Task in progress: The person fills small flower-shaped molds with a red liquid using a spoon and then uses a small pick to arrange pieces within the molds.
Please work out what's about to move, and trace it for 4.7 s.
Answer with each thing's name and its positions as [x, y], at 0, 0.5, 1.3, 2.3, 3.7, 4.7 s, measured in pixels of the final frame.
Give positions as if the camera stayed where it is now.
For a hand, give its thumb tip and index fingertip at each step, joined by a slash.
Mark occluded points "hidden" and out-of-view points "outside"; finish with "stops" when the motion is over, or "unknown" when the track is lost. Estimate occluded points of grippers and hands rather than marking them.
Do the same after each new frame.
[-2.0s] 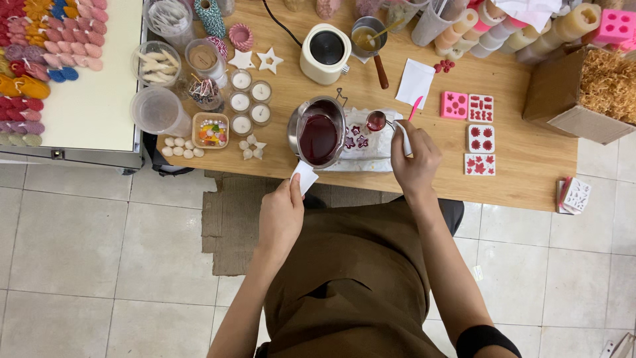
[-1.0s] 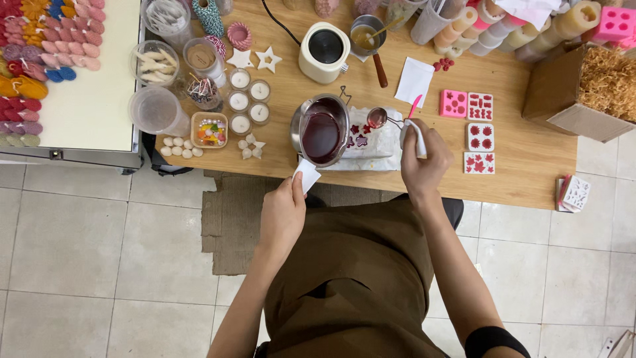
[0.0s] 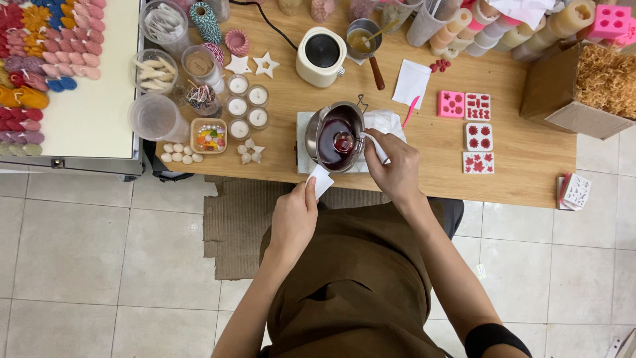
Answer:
steel melting pot with paper-wrapped handle: [335, 137] [334, 138] [305, 133] [313, 132] [322, 65] [320, 47]
small metal spoon with wire handle: [348, 141] [352, 138] [373, 124] [363, 118] [325, 61] [325, 61]
small folded white tissue: [379, 148] [388, 144] [399, 134] [413, 119] [416, 191] [416, 173]
left hand: [313, 181]/[313, 192] [312, 183]/[314, 197] [287, 180]/[292, 190] [291, 176]/[298, 187] [297, 91]/[301, 113] [311, 127]/[301, 119]
right hand: [369, 140]/[368, 129] [377, 133]/[378, 124] [395, 125]/[396, 116] [407, 111]/[402, 105] [420, 193]/[426, 187] [414, 123]/[425, 121]

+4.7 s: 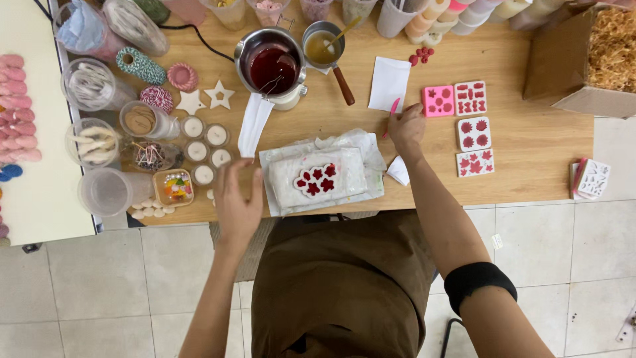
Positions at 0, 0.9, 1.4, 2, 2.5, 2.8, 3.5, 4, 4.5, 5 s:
pink plastic pick: [392, 114] [419, 130] [308, 176] [297, 182] [289, 187] [283, 190] [286, 189] hidden hidden hidden
left hand: [258, 170]/[248, 161] [308, 209]/[278, 180] [302, 207]/[275, 179] [301, 205]/[277, 179] stops
right hand: [396, 114]/[409, 111] [418, 130]/[412, 126] [324, 166]/[322, 159] [300, 179]/[295, 176] [302, 178]/[296, 174] [301, 179]/[295, 176] [304, 178]/[299, 174] stops

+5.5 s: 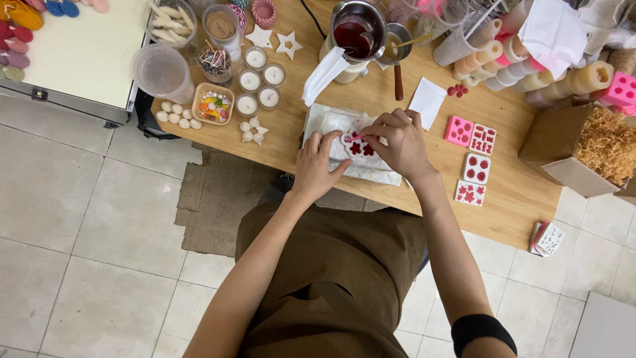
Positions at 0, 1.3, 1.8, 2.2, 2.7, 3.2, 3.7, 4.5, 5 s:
pink plastic pick: [362, 136] [382, 50] [383, 73] [358, 136] [352, 138] [353, 137] [353, 137] [390, 54] [383, 54]
right hand: [367, 141]/[364, 135] [393, 59]/[384, 49] [389, 73]/[385, 72] [363, 139]/[360, 131] [360, 139]/[356, 134] [361, 142]/[358, 135] [361, 140]/[357, 135] [392, 59]/[390, 51] [390, 65]/[381, 55]

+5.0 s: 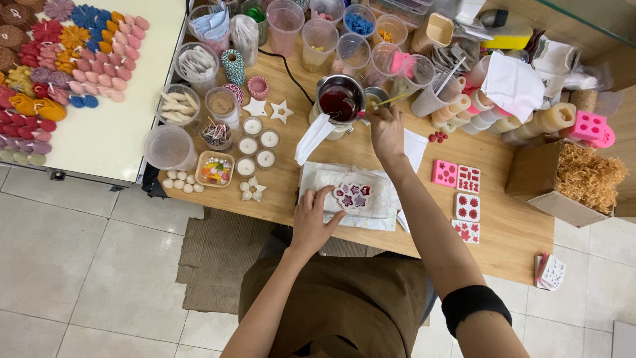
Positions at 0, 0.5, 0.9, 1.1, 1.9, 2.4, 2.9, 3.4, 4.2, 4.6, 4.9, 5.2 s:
pink plastic pick: [368, 112] [364, 115] [360, 117] [361, 116] [374, 126] [366, 184] [385, 185] [385, 191] stops
right hand: [375, 121]/[366, 114] [377, 117]/[372, 109] [367, 115]/[368, 119] [369, 115]/[369, 119] [379, 126]/[378, 131] [363, 187]/[363, 182] [388, 186]/[391, 184] [389, 192]/[390, 191] stops

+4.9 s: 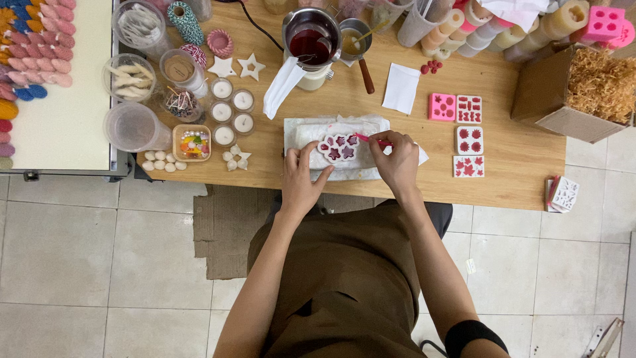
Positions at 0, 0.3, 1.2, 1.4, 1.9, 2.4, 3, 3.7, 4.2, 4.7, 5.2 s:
pink plastic pick: [370, 139] [368, 139] [365, 139] [363, 142] [367, 137] [339, 48] [340, 60] [336, 61] [339, 64] [347, 72] [379, 118]
right hand: [373, 140]/[375, 139] [372, 141]/[373, 139] [369, 140]/[371, 140] [367, 142]/[370, 142] [373, 138]/[370, 136] [343, 51]/[344, 42] [346, 66]/[343, 55] [341, 59]/[347, 67] [343, 58]/[350, 68] [352, 67]/[356, 78] [384, 118]/[382, 118]

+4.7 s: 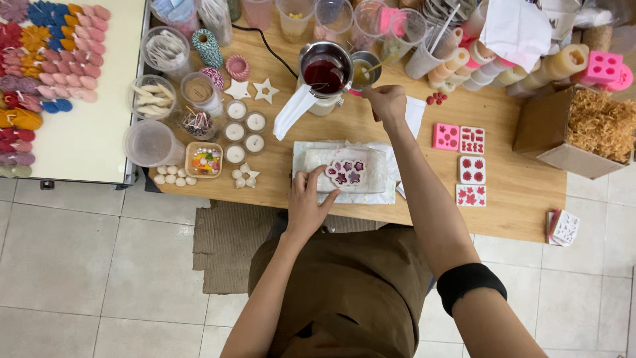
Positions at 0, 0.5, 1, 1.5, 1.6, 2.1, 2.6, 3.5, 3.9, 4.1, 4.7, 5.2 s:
pink plastic pick: [359, 93] [389, 141] [379, 160] [377, 157] [377, 158] [377, 159] [374, 160] [372, 166] [375, 146] [362, 110] [355, 117] [374, 162]
left hand: [339, 191]/[323, 166] [338, 190]/[322, 165] [341, 196]/[324, 170] [338, 205]/[323, 180] [338, 208]/[322, 183] [337, 216]/[320, 190] stops
right hand: [364, 90]/[367, 100] [393, 142]/[391, 141] [383, 162]/[383, 159] [384, 159]/[384, 153] [385, 161]/[384, 154] [386, 165]/[381, 155] [383, 166]/[377, 157] [377, 171]/[378, 165] [378, 149]/[381, 141] [366, 109]/[365, 111] [360, 114]/[359, 117] [381, 165]/[381, 159]

